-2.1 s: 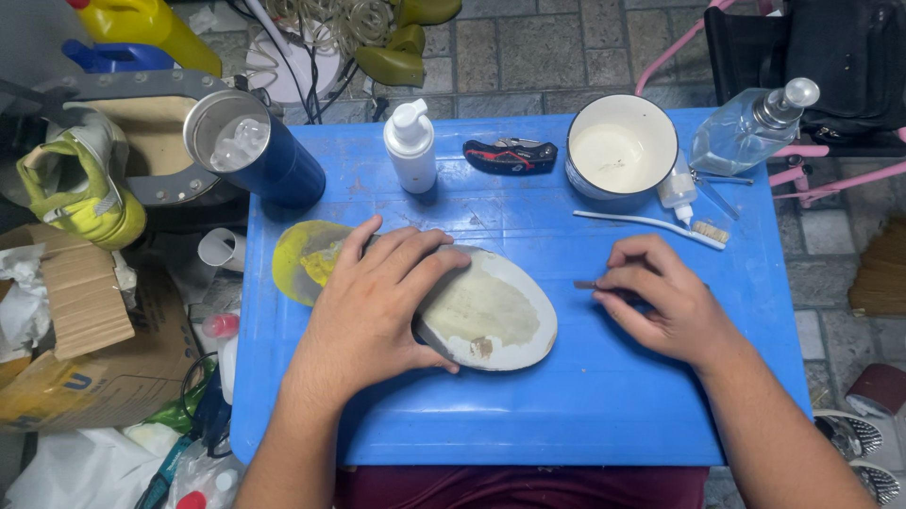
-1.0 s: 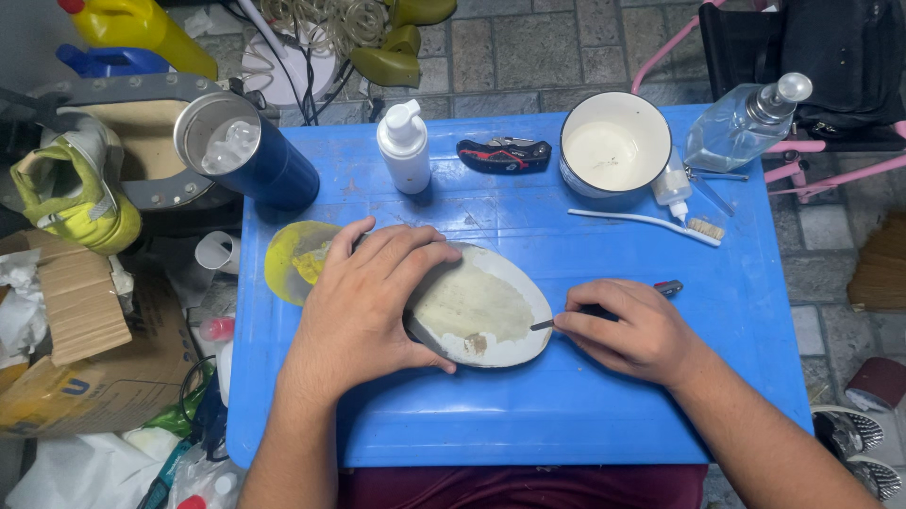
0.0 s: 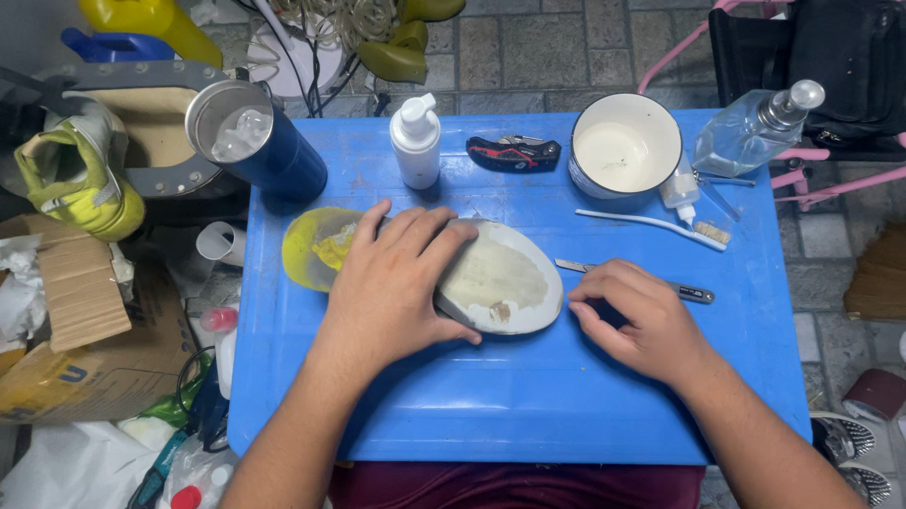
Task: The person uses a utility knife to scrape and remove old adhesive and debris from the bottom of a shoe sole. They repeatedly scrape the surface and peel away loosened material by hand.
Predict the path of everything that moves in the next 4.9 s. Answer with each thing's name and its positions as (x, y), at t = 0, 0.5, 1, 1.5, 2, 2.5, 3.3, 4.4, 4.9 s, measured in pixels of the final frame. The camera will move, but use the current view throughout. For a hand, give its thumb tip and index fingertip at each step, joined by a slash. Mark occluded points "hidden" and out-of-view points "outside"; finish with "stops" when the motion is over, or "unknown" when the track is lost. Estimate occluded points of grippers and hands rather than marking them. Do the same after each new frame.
worn shoe with grey and yellow sole: (428, 267) (446, 324) (447, 329) (446, 332) (434, 315) (487, 338) (583, 320) (483, 230) (471, 230)
white foam pump bottle: (415, 143) (415, 143) (415, 143) (415, 143) (415, 143) (415, 143) (326, 235) (166, 139) (189, 130)
left hand: (473, 346)/(469, 230) (506, 363)/(492, 278) (506, 364)/(494, 289) (507, 361)/(493, 289) (492, 369)/(485, 276) (511, 412)/(535, 315) (359, 244)/(312, 196) (183, 137)/(136, 121) (198, 140)/(142, 136)
right hand: (578, 309)/(579, 296) (573, 304)/(580, 297) (564, 299)/(571, 301) (558, 301)/(570, 303) (584, 293)/(586, 281) (603, 347)/(553, 303) (696, 307)/(646, 282) (545, 296)/(533, 255) (532, 293)/(521, 255)

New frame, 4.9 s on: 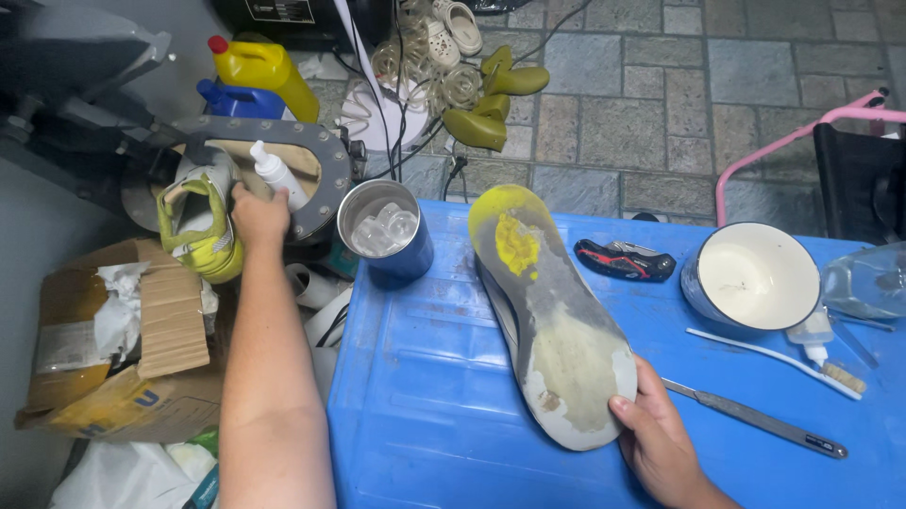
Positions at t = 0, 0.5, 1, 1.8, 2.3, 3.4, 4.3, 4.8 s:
worn shoe with grey and yellow sole: (552, 317) (550, 314) (556, 319) (538, 316) (542, 325) (545, 316) (565, 318) (589, 358)
white foam pump bottle: (278, 175) (294, 188) stops
left hand: (284, 185)/(234, 177) (333, 276)/(317, 262) (599, 469)/(601, 440) (586, 453)/(580, 439) (599, 473)/(594, 441) (593, 444)/(585, 435) (559, 363)/(547, 305) (570, 341)/(508, 243)
right hand: (618, 399)/(603, 350) (612, 397)/(595, 345) (611, 392)/(593, 347) (600, 397)/(583, 351) (603, 399)/(585, 358) (607, 396)/(588, 364) (632, 394)/(605, 353) (652, 398)/(631, 358)

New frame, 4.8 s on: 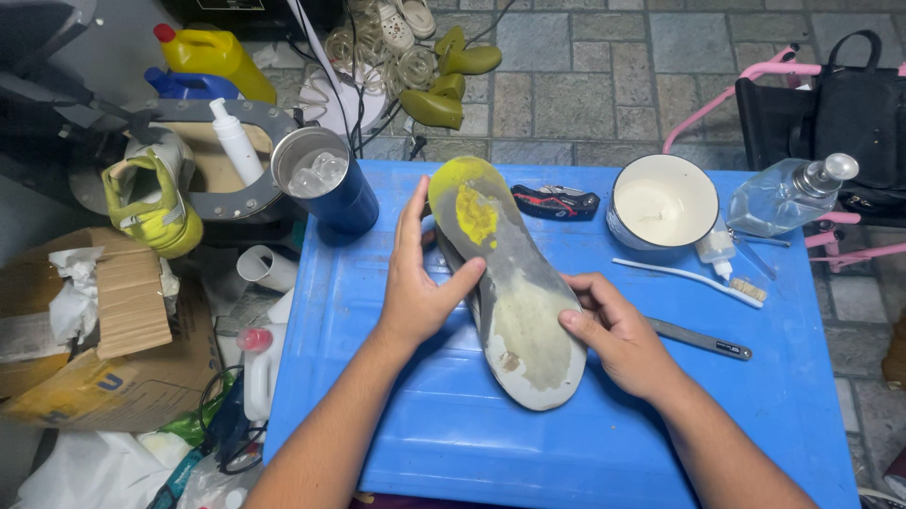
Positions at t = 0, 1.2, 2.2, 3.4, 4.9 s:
worn shoe with grey and yellow sole: (507, 283) (517, 324) (517, 322) (523, 316) (509, 395)
left hand: (482, 263)/(423, 179) (494, 275)/(469, 203) (497, 277)/(473, 206) (500, 280)/(497, 227) (507, 324)/(513, 275)
right hand: (568, 318)/(554, 289) (527, 314)/(508, 291) (530, 303)/(520, 280) outside (652, 339)/(667, 306)

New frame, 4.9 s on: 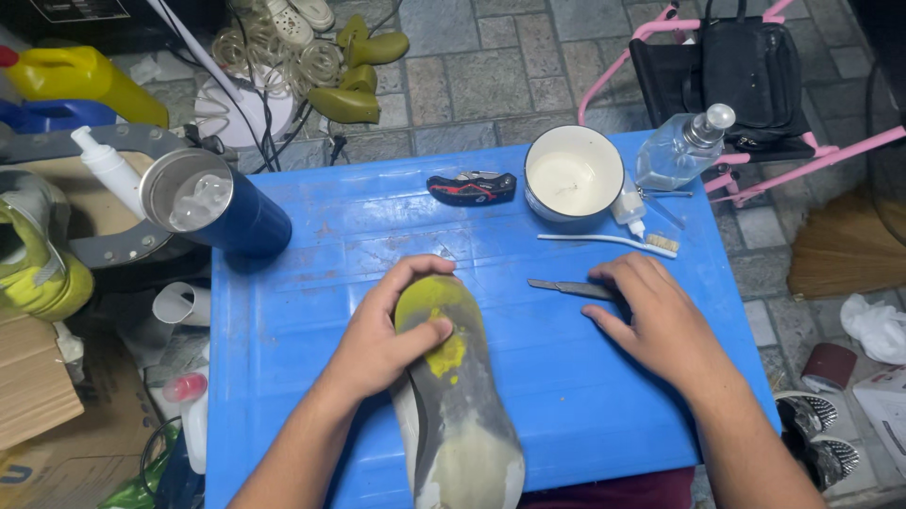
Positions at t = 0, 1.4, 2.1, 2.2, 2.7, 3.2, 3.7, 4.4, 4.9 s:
slim grey metal utility knife: (592, 291) (592, 291) (592, 291) (592, 291) (592, 291) (592, 291) (592, 291) (553, 330) (453, 334)
small translucent glue bottle: (628, 209) (593, 260) (504, 290) (507, 291) (565, 279) (612, 239) (602, 254) (586, 260) (586, 260)
left hand: (445, 324)/(445, 274) (404, 280)/(454, 280) (416, 288)/(453, 281) (422, 293)/(453, 281) (417, 294)/(441, 280) (427, 293)/(455, 273) (432, 294)/(458, 276) (428, 294)/(457, 277) (422, 296)/(455, 284)
right hand: (589, 314)/(598, 280) (616, 262)/(574, 249) (510, 307)/(508, 267) (511, 308)/(509, 268) (569, 295)/(577, 255) (614, 260)/(653, 217) (601, 268)/(620, 234) (580, 319)/(571, 308) (533, 318)/(493, 292)

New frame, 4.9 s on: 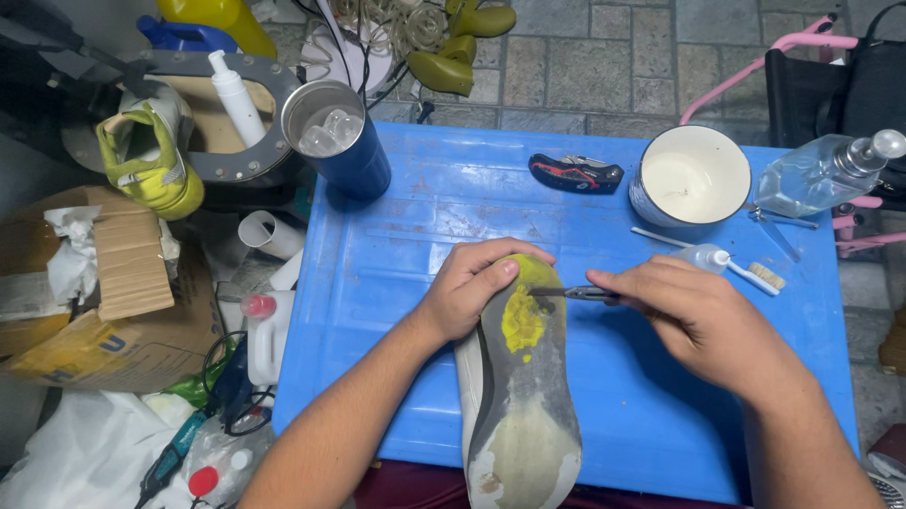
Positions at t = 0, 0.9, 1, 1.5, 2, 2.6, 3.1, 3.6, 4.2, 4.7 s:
slim grey metal utility knife: (606, 294) (605, 300) (605, 307) (601, 301) (599, 297) (597, 308) (587, 315) (585, 314) (592, 307) (588, 306)
left hand: (516, 266)/(548, 262) (514, 267)/(545, 263) (514, 267)/(546, 263) (512, 266)/(546, 262) (515, 266)/(548, 262) (516, 264)/(548, 260) (514, 263)/(549, 261) (513, 264)/(547, 259) (512, 258)/(548, 261) (491, 251)/(545, 259)
right hand: (628, 310)/(592, 275) (601, 316)/(611, 301) (600, 321)/(610, 305) (598, 315)/(613, 306) (596, 312)/(608, 299) (594, 321)/(606, 309) (587, 326)/(594, 311) (584, 327)/(591, 309) (589, 319)/(596, 301) (587, 320)/(595, 302)

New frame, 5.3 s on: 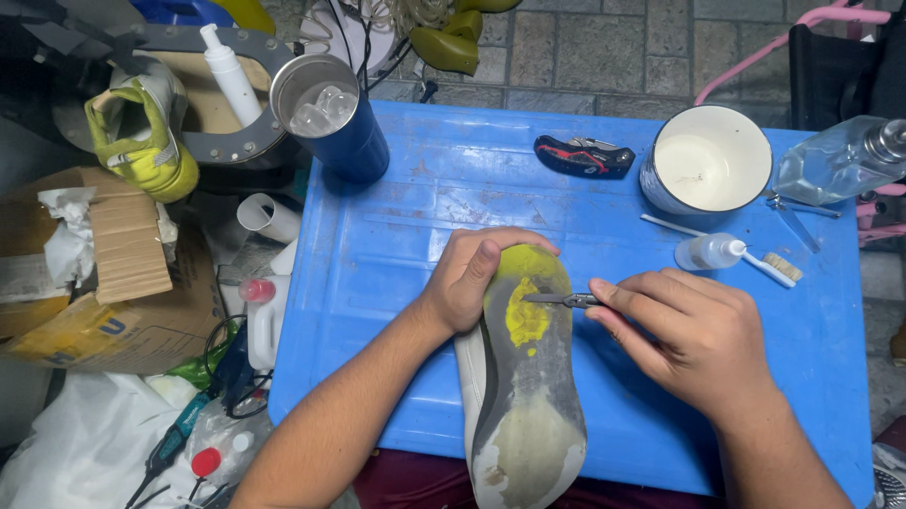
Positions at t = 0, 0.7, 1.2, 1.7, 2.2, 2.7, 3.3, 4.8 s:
slim grey metal utility knife: (596, 301) (599, 306) (602, 307) (614, 297) (614, 301) (614, 295) (618, 299) (620, 300)
right hand: (595, 312)/(605, 297) (597, 321)/(604, 300) (599, 321)/(604, 301) (609, 313)/(621, 297) (610, 312)/(624, 300) (611, 308)/(624, 294) (615, 311)/(632, 302) (619, 315)/(633, 301)

